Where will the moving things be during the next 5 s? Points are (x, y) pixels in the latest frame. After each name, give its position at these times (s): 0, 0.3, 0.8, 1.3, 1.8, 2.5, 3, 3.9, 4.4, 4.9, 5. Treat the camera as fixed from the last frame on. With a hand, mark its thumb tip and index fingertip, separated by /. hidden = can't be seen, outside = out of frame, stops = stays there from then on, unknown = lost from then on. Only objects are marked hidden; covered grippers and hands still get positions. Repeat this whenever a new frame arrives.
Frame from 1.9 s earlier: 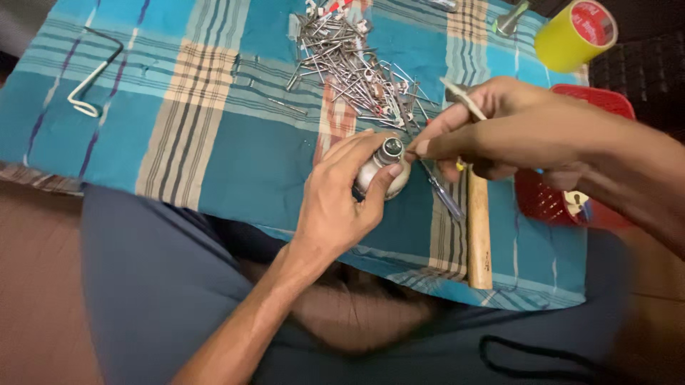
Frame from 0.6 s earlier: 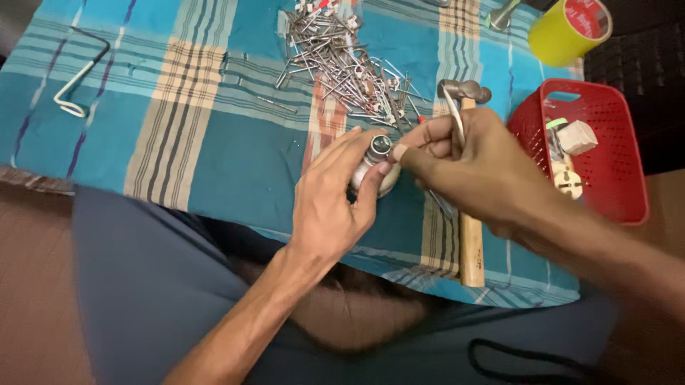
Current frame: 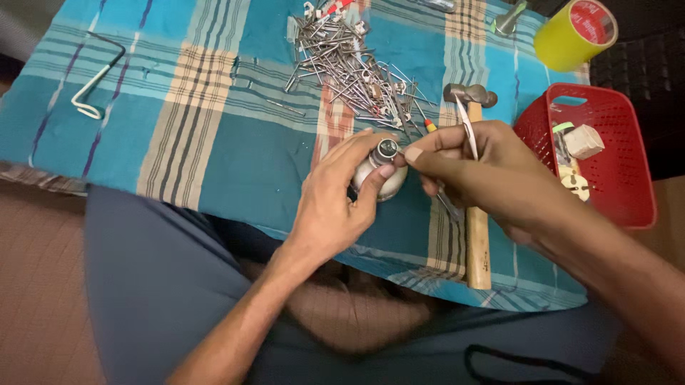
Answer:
metal divider compass with blue top: (471, 137) (484, 133) (455, 128) (450, 124) (488, 113) (456, 147) (435, 147) (444, 157) (449, 169) (455, 129) (461, 116)
left hand: (386, 168)/(387, 137) (384, 171)/(393, 137) (385, 170)/(389, 139) (385, 171)/(386, 141) (387, 172)/(390, 139) (389, 172)/(387, 142) (389, 171)/(388, 142) (387, 173)/(384, 143) (385, 175)/(387, 146) (364, 163)/(388, 134) (367, 160)/(386, 134)
right hand: (416, 162)/(408, 165) (427, 160)/(419, 156) (417, 164)/(408, 154) (425, 167)/(436, 163) (434, 148)/(425, 142) (416, 157)/(409, 143) (429, 160)/(417, 143) (421, 173)/(409, 147) (420, 167)/(403, 149) (425, 141)/(419, 131) (434, 134)/(422, 119)

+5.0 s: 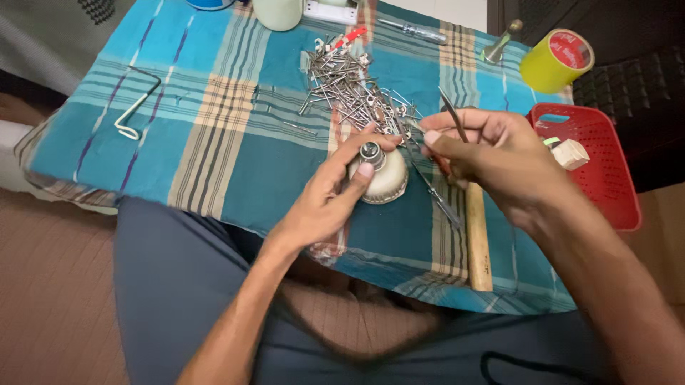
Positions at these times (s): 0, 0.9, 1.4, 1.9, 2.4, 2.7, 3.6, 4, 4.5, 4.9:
metal divider compass with blue top: (458, 128) (450, 133) (469, 112) (456, 117) (452, 119) (441, 110) (442, 128) (436, 136) (431, 101) (431, 100)
left hand: (375, 167)/(392, 145) (389, 172)/(399, 147) (395, 181)/(405, 163) (394, 178)/(392, 150) (394, 178)/(393, 149) (395, 172)/(388, 146) (392, 170)/(386, 146) (392, 171)/(387, 147) stops
right hand: (435, 144)/(424, 132) (439, 148)/(437, 134) (480, 113)/(460, 121) (434, 130)/(455, 114) (429, 131)/(454, 116) (415, 127)/(441, 118) (430, 137)/(433, 133) (430, 142)/(427, 140) (415, 118)/(427, 112) (415, 114)/(426, 113)

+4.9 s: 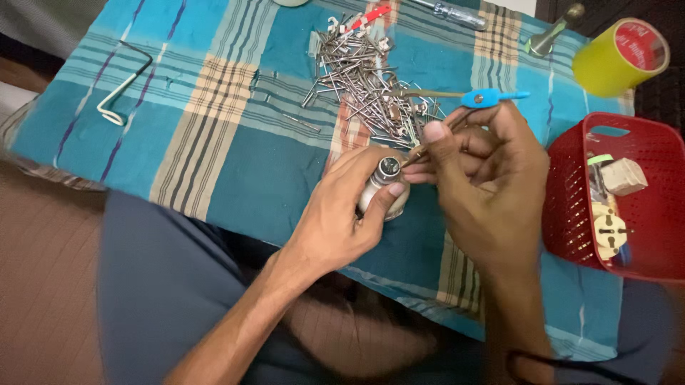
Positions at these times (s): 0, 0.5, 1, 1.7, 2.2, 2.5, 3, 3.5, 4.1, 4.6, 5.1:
white LED bulb body with metal cap: (381, 189) (383, 188) (383, 187) (381, 185) (380, 183) (383, 185) (388, 194) (395, 198) stops
metal divider compass with blue top: (454, 108) (457, 109) (462, 109) (416, 99) (446, 116) (457, 118) (461, 130) (501, 152) (475, 145) (472, 138) (452, 123)
left hand: (400, 185)/(398, 162) (397, 185)/(397, 158) (400, 186)/(397, 158) (397, 184)/(397, 154) (397, 181)/(395, 155) (397, 182)/(401, 157) (400, 190)/(404, 154) (398, 197)/(413, 159) (399, 197)/(415, 163) (399, 196)/(412, 163) (399, 199)/(409, 166)
right hand: (431, 124)/(445, 123) (434, 124)/(445, 123) (439, 123)/(448, 124) (405, 124)/(429, 126) (418, 133)/(432, 132) (433, 135)/(436, 138) (450, 142)/(442, 148) (461, 144)/(463, 129) (456, 149)/(449, 141) (452, 144)/(441, 139) (437, 140)/(427, 135)

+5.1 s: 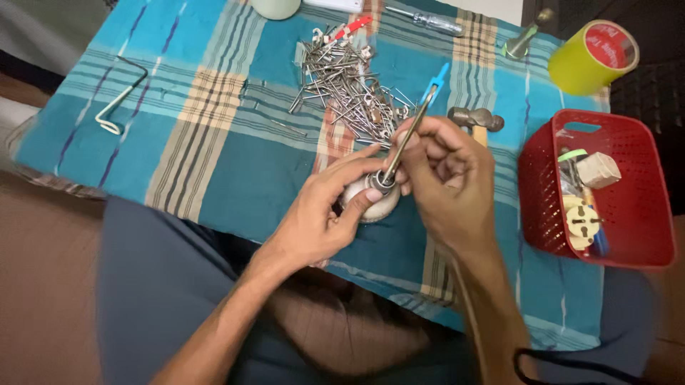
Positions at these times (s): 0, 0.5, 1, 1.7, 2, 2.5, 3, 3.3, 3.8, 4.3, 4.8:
white LED bulb body with metal cap: (374, 194) (369, 196) (353, 183) (352, 192) (353, 192) (353, 190) (350, 189) (349, 190) (362, 188) stops
metal divider compass with blue top: (416, 122) (413, 146) (445, 131) (442, 148) (427, 150) (424, 145) (405, 134) (422, 156) (483, 142) (536, 129) (477, 137)
left hand: (375, 194)/(383, 164) (377, 191)/(385, 163) (382, 189)/(366, 158) (368, 190)/(363, 159) (378, 196)/(362, 163) (376, 193)/(364, 161) (372, 185)/(365, 159) (371, 190)/(360, 160) (297, 209)/(259, 178) (185, 327)/(289, 215) (238, 98)/(260, 127)
right hand: (404, 137)/(396, 133) (411, 145)/(400, 147) (429, 143)/(423, 150) (410, 162)/(421, 153) (398, 159)/(406, 163) (391, 153)/(404, 150) (377, 150)/(391, 153) (383, 162)/(390, 163) (656, 148)/(647, 131) (508, 125)/(509, 125) (451, 147)/(457, 140)

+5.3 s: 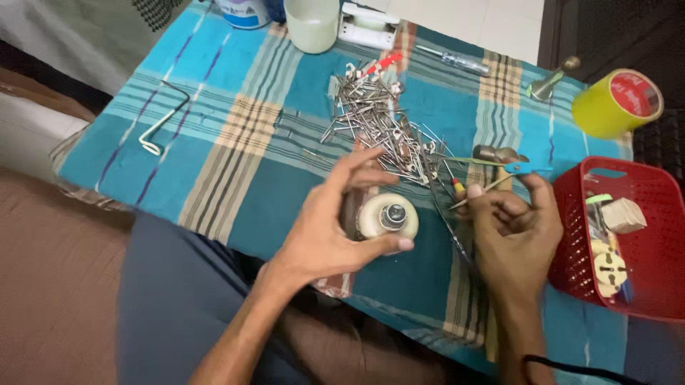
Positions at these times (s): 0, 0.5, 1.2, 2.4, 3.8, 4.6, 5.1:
white LED bulb body with metal cap: (387, 218) (371, 179) (385, 179) (382, 185) (379, 212) (377, 215) (382, 223)
metal divider compass with blue top: (495, 173) (483, 172) (490, 185) (490, 185) hidden (492, 163) (506, 157)
left hand: (400, 248)/(377, 155) (341, 141)/(360, 145) (356, 146)/(332, 145) (351, 152)/(328, 155) (403, 213)/(395, 153) (397, 191)/(366, 136) (415, 206)/(385, 149)
right hand: (476, 188)/(509, 165) (469, 192)/(533, 158) (373, 212)/(427, 177) (354, 219)/(419, 172) (498, 164)/(502, 155) (513, 152)/(475, 148) (512, 155)/(494, 156)

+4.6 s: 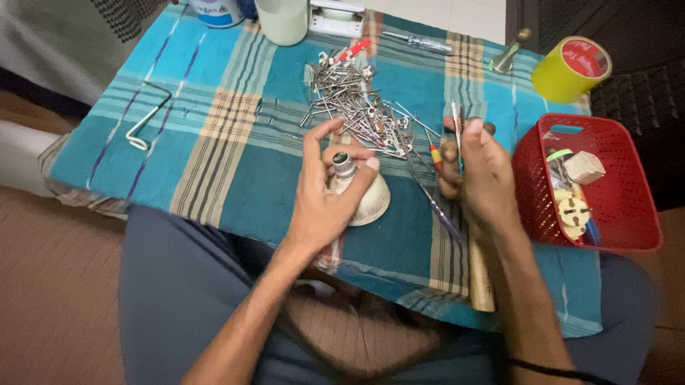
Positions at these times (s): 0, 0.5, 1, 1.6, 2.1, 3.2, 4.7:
white LED bulb body with metal cap: (356, 191) (361, 196) (364, 197) (367, 192) (374, 197) (367, 192) (385, 185)
metal divider compass with blue top: (458, 137) (470, 130) (423, 163) (399, 196) (393, 199) (385, 198) (445, 182)
left hand: (373, 167)/(341, 120) (390, 179)/(358, 128) (388, 190)/(386, 181) (383, 194)/(382, 178) (387, 199)/(385, 179) (382, 198)/(380, 178) (395, 197)/(393, 168)
right hand: (474, 123)/(442, 125) (474, 127)/(459, 131) (425, 165)/(423, 162) (388, 201)/(380, 188) (395, 208)/(386, 193) (387, 207)/(380, 190) (403, 179)/(410, 156)

